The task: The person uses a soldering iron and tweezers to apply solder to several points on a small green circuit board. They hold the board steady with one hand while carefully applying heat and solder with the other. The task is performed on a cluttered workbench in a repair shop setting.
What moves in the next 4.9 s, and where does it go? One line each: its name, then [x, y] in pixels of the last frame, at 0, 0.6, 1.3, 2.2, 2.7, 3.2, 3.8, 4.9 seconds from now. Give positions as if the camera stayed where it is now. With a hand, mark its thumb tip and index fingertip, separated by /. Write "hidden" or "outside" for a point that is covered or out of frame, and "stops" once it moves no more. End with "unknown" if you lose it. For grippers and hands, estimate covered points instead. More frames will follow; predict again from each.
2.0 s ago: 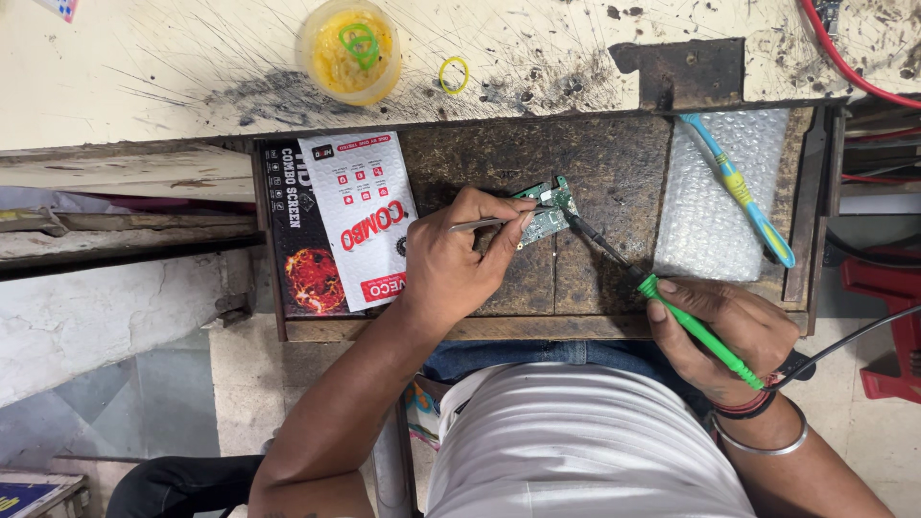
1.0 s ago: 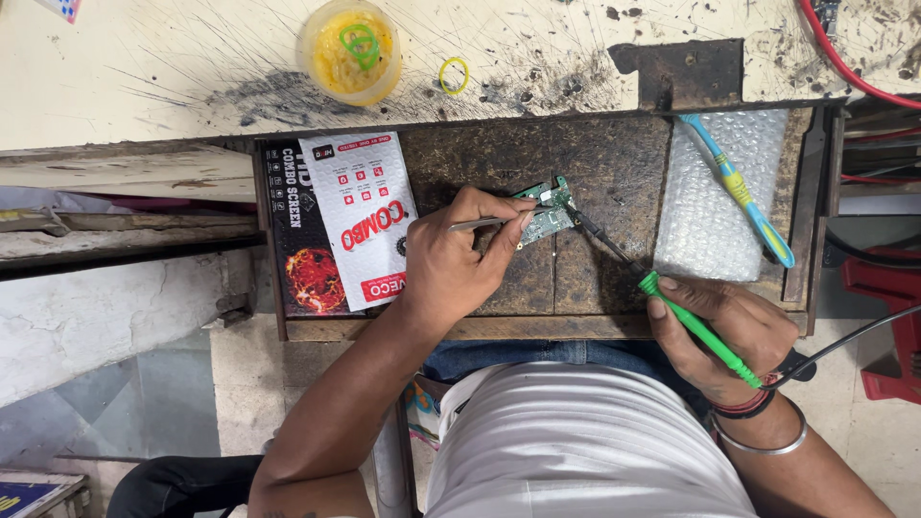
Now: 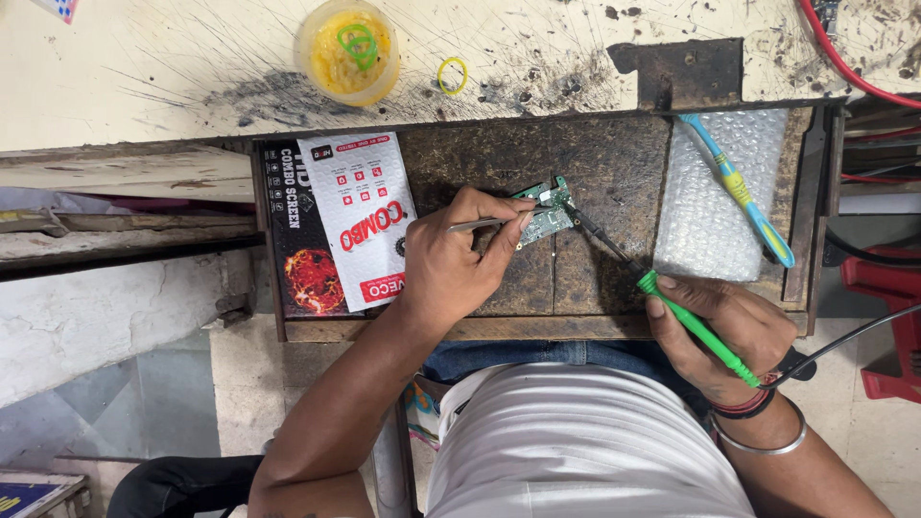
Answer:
green-handled soldering iron: [659, 294] [665, 290] [655, 294] [657, 294] [658, 293] [657, 293] [658, 290] [646, 277]
metal tweezers: [498, 219] [499, 219] [497, 220] [500, 220] [498, 219] [498, 220] [497, 219] [458, 217]
left hand: [526, 218]/[504, 213] [525, 218]/[506, 213] [526, 217]/[505, 212] [526, 218]/[504, 213] [526, 219]/[506, 214] [525, 218]/[504, 213] [525, 218]/[506, 213] [495, 214]/[481, 210]

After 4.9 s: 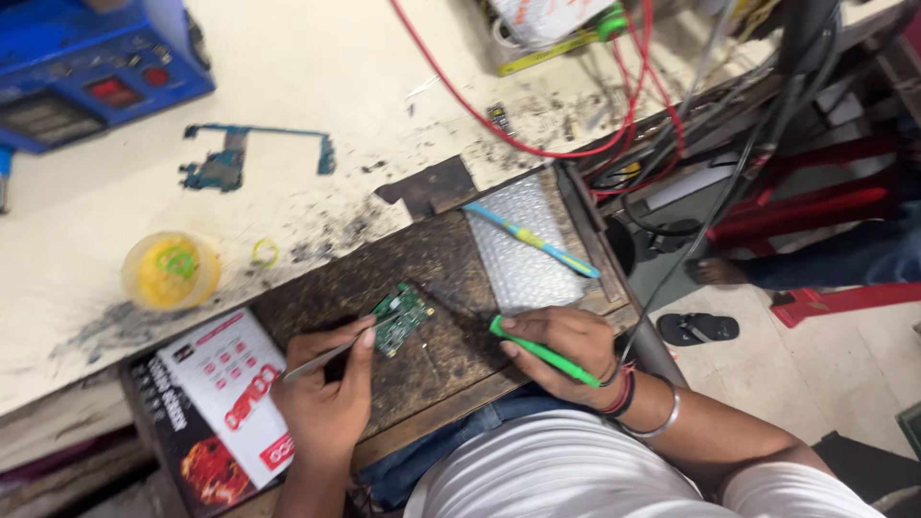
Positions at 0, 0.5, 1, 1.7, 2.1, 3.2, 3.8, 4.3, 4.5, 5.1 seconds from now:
green-handled soldering iron: [507, 331] [502, 332] [512, 344] [539, 349] [544, 354] [537, 348] stops
metal tweezers: [337, 350] [298, 366] [306, 358] [345, 341] [328, 341] [368, 345] stops
left hand: [368, 333]/[355, 336] [327, 343]/[299, 354] [343, 332]/[325, 333] [375, 335]/[346, 334] [360, 329]/[331, 332] [395, 336]/[367, 336] [397, 337]/[372, 338] stops
right hand: [506, 342]/[509, 330] [502, 349]/[507, 329] [514, 356]/[517, 341] [539, 350]/[550, 337] [541, 352]/[557, 343] [530, 347]/[544, 333] [534, 348]/[543, 334] [538, 355]/[550, 343] stops

